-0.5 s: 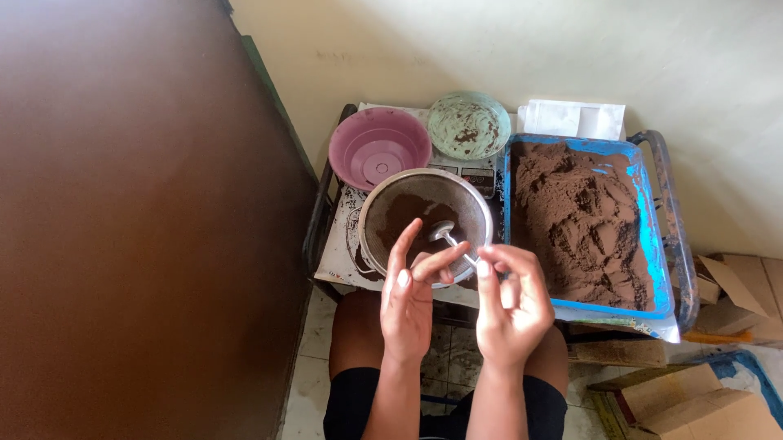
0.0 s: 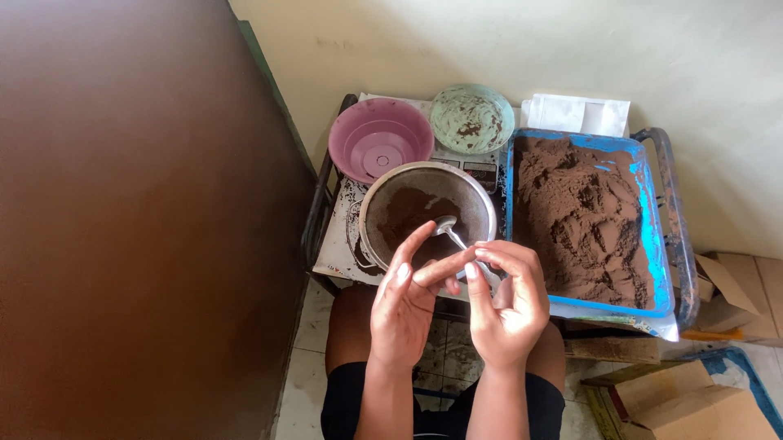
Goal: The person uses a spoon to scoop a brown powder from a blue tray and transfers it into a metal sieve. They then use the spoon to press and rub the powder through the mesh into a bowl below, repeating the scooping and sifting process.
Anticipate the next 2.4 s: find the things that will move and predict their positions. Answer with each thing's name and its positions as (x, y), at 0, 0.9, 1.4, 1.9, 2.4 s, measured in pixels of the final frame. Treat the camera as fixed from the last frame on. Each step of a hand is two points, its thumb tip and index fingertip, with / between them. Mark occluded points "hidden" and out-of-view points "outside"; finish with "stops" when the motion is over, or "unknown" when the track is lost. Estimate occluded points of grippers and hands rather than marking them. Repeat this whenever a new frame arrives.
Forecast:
left hand: (408, 267)/(433, 227) (415, 279)/(425, 229) (428, 269)/(446, 238) (440, 279)/(437, 249) (449, 283)/(428, 246)
right hand: (478, 261)/(480, 259) (471, 270)/(473, 268) (508, 279)/(509, 278) (473, 282)/(474, 266) (464, 281)/(464, 280)

